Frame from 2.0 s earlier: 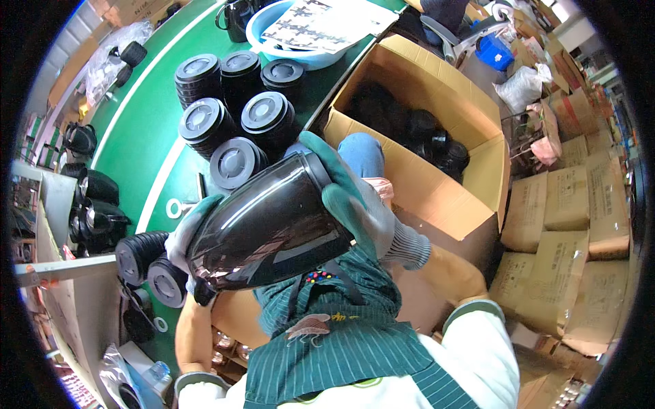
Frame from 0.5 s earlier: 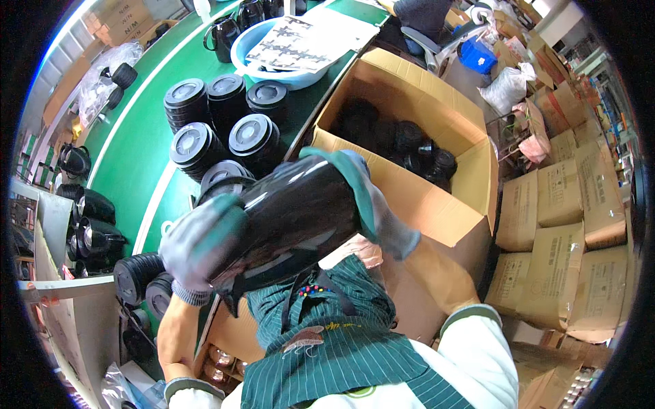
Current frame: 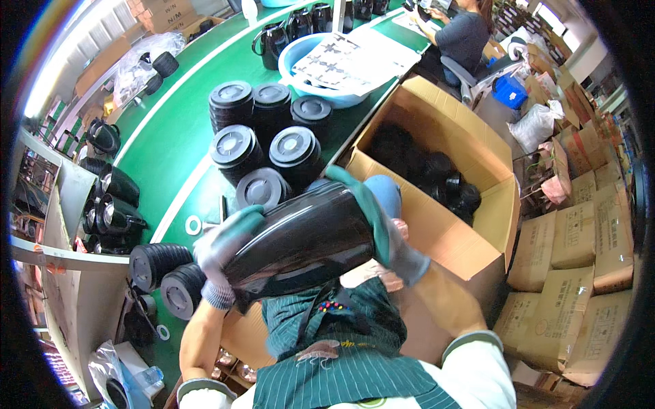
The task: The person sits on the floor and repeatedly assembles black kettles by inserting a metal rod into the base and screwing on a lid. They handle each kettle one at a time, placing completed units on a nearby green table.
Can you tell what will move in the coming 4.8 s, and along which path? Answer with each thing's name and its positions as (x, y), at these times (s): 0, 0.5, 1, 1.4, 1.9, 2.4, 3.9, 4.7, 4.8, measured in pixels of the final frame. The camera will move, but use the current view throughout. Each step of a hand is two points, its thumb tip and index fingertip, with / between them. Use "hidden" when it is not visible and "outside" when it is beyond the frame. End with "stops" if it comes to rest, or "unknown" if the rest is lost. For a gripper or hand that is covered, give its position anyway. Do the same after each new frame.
black kettle: (299, 240) (290, 250) (291, 251) (359, 225) (383, 226) (333, 267) (327, 288) stops
metal T-handle wrench: (221, 212) (221, 212) (221, 212) (221, 212) (221, 212) (224, 222) (353, 231) (337, 241) (337, 243)
round black base lid: (365, 217) (358, 222) (365, 228) (396, 204) (418, 185) (334, 247) (331, 267) stops
left hand: (258, 236)/(257, 218) (243, 244)/(236, 220) (242, 248)/(239, 223) (320, 248)/(314, 177) (287, 242)/(278, 207) (223, 245)/(206, 222) (313, 215)/(312, 216) (371, 211)/(375, 210) (378, 215)/(383, 214)
right hand: (364, 215)/(335, 177) (353, 203)/(329, 178) (373, 232)/(346, 186) (381, 214)/(374, 185) (396, 213)/(391, 192) (329, 273)/(339, 212) (380, 222)/(353, 212) (348, 337)/(361, 320) (335, 338)/(353, 322)

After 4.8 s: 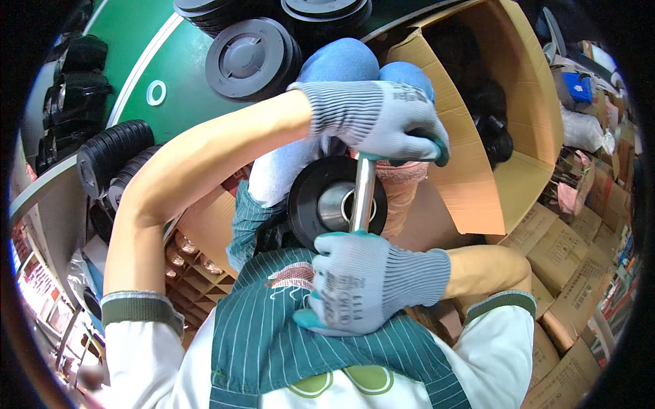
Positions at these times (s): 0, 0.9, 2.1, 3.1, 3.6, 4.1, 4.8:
black kettle: (319, 223) (317, 208) (329, 229) hidden hidden hidden hidden
black kettle: (82, 55) (82, 55) (82, 55) (82, 55) (82, 55) (83, 35) (263, 142)
metal T-handle wrench: (359, 199) (326, 207) (330, 165) (170, 99) stops
round black base lid: (334, 204) (333, 219) (339, 222) hidden hidden hidden hidden
left hand: (432, 159)/(435, 151) (341, 225)/(335, 190) (310, 210)/(322, 139) (86, 70)/(55, 67) unknown
right hand: (313, 317)/(341, 297) (392, 168)/(374, 125) (384, 203)/(383, 148) outside (454, 40)/(398, 10) (387, 27)/(334, 8) (317, 227)/(356, 185)

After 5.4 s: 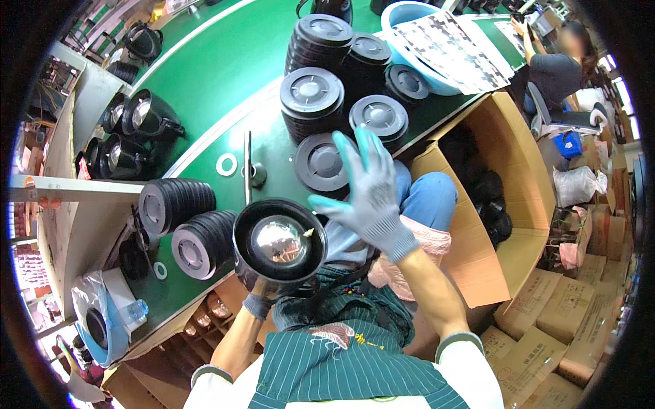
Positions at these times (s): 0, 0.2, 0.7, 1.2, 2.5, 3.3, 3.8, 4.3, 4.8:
black kettle: (278, 248) (284, 249) (305, 260) (334, 246) (349, 244) (348, 244) (418, 252) (384, 272) (394, 271)
metal T-handle wrench: (251, 172) (251, 172) (251, 172) (251, 172) (251, 172) (251, 172) (251, 172) (246, 161) (425, 216)
round black base lid: (323, 162) (325, 160) (357, 254) (411, 249) (425, 248) (434, 267) (475, 227) (405, 251) (403, 252)
left hand: (277, 262)/(294, 244) (270, 255)/(292, 245) (311, 268)/(318, 240) (298, 254)/(299, 223) (291, 229)/(298, 213) (302, 230)/(306, 209) (360, 275)/(371, 234) (266, 176)/(236, 162) (396, 244)/(416, 194)
right hand: (319, 198)/(342, 134) (311, 192)/(322, 137) (358, 309)/(352, 227) (396, 305)/(412, 213) (397, 312)/(433, 220) (413, 325)/(447, 228) (488, 228)/(468, 204) (403, 277)/(409, 217) (465, 250)/(423, 193)

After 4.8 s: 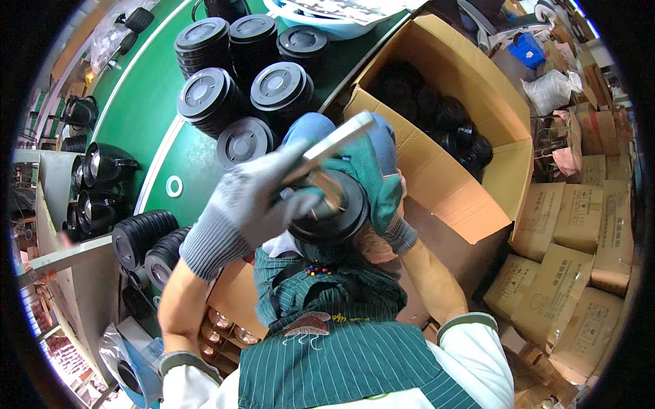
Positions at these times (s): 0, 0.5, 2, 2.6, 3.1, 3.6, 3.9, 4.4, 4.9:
black kettle: (325, 230) (351, 224) hidden (331, 260) (328, 251) (328, 251) (319, 251) (321, 236) (238, 168)
metal T-handle wrench: (322, 158) (340, 170) (346, 188) (313, 201) (316, 174) (318, 211) (312, 194) (196, 177) (194, 190)
round black base lid: (329, 207) (349, 210) hidden (332, 239) (323, 228) (323, 228) (313, 222) (337, 216) (314, 99)
left hand: (306, 200)/(305, 139) (343, 210)/(310, 171) (358, 204)/(318, 187) (348, 215)/(319, 200) (334, 214)/(294, 185) (301, 243)/(315, 191) (299, 222)/(296, 167) (207, 189)/(185, 185) (210, 237)/(193, 209)
right hand: (396, 180)/(341, 138) (340, 119)/(307, 116) (299, 305)/(301, 276) (375, 212)/(349, 194) (314, 129)/(306, 146) (355, 211)/(359, 183) (340, 218)/(343, 174) (332, 261)/(342, 220) (334, 128)/(305, 119)

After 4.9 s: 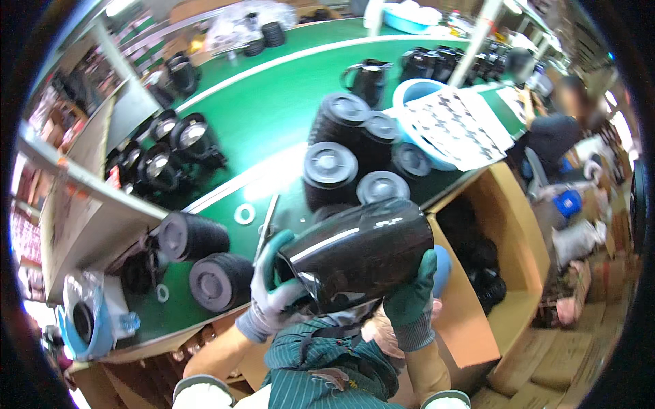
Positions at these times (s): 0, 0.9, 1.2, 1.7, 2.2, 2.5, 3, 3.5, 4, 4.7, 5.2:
black kettle: (356, 256) (323, 89) stops
black kettle: (162, 170) (162, 170) (160, 167) (315, 239) (301, 320) (285, 307) (302, 304) (328, 305) (355, 304) (347, 304) (352, 291)
round black base lid: (333, 214) (333, 214) (333, 214) (333, 214) (333, 214) (336, 226) (338, 295) (390, 315) (419, 314) (406, 307) (425, 304)
left hand: (312, 295)/(304, 266) (202, 160)/(188, 136) (193, 159)/(191, 146) (261, 271)/(262, 243) (295, 327)/(304, 305) (294, 326)/(300, 307) (302, 316)/(311, 300) (292, 296)/(305, 283) (306, 277)/(311, 262) (307, 280)/(313, 258) (308, 262)/(312, 244)
right hand: (428, 258)/(407, 239) (394, 260)/(366, 247) (363, 275)/(334, 259) (329, 283)/(329, 262) (348, 357)/(349, 334) (320, 247)/(347, 207) (334, 335)/(340, 278) (379, 344)/(396, 292) (407, 343)/(422, 281) (407, 311)/(412, 267) (427, 329)/(434, 264)

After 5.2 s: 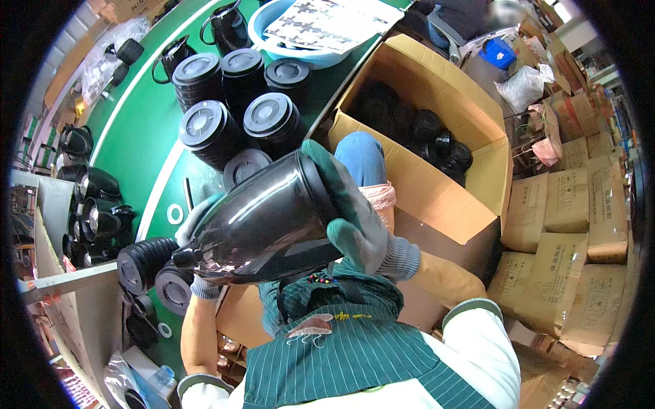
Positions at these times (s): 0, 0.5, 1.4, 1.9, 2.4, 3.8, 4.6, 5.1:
black kettle: (261, 223) (347, 201) (333, 237) (350, 229) (350, 229) (327, 245) (139, 141) (171, 89)
metal T-handle wrench: (189, 196) (189, 196) (330, 196) (314, 190) (317, 224) (193, 215) (192, 206) (192, 206)
round black base lid: (321, 194) (374, 159) (335, 220) (343, 217) (343, 217) (332, 226) (184, 117) hidden
left hand: (224, 220)/(220, 202) (293, 252)/(298, 218) (315, 225)/(309, 181) (353, 226)/(314, 190) (290, 193)/(283, 157) (202, 218)/(204, 222) (121, 163)/(104, 159) (126, 105)/(113, 106)
right hand: (336, 221)/(318, 148) (385, 184)/(361, 147) (370, 160)/(329, 150) (301, 164)/(285, 165) (376, 200)/(354, 200) (339, 272)/(336, 208) (215, 151)/(209, 146) (285, 166)/(266, 174)

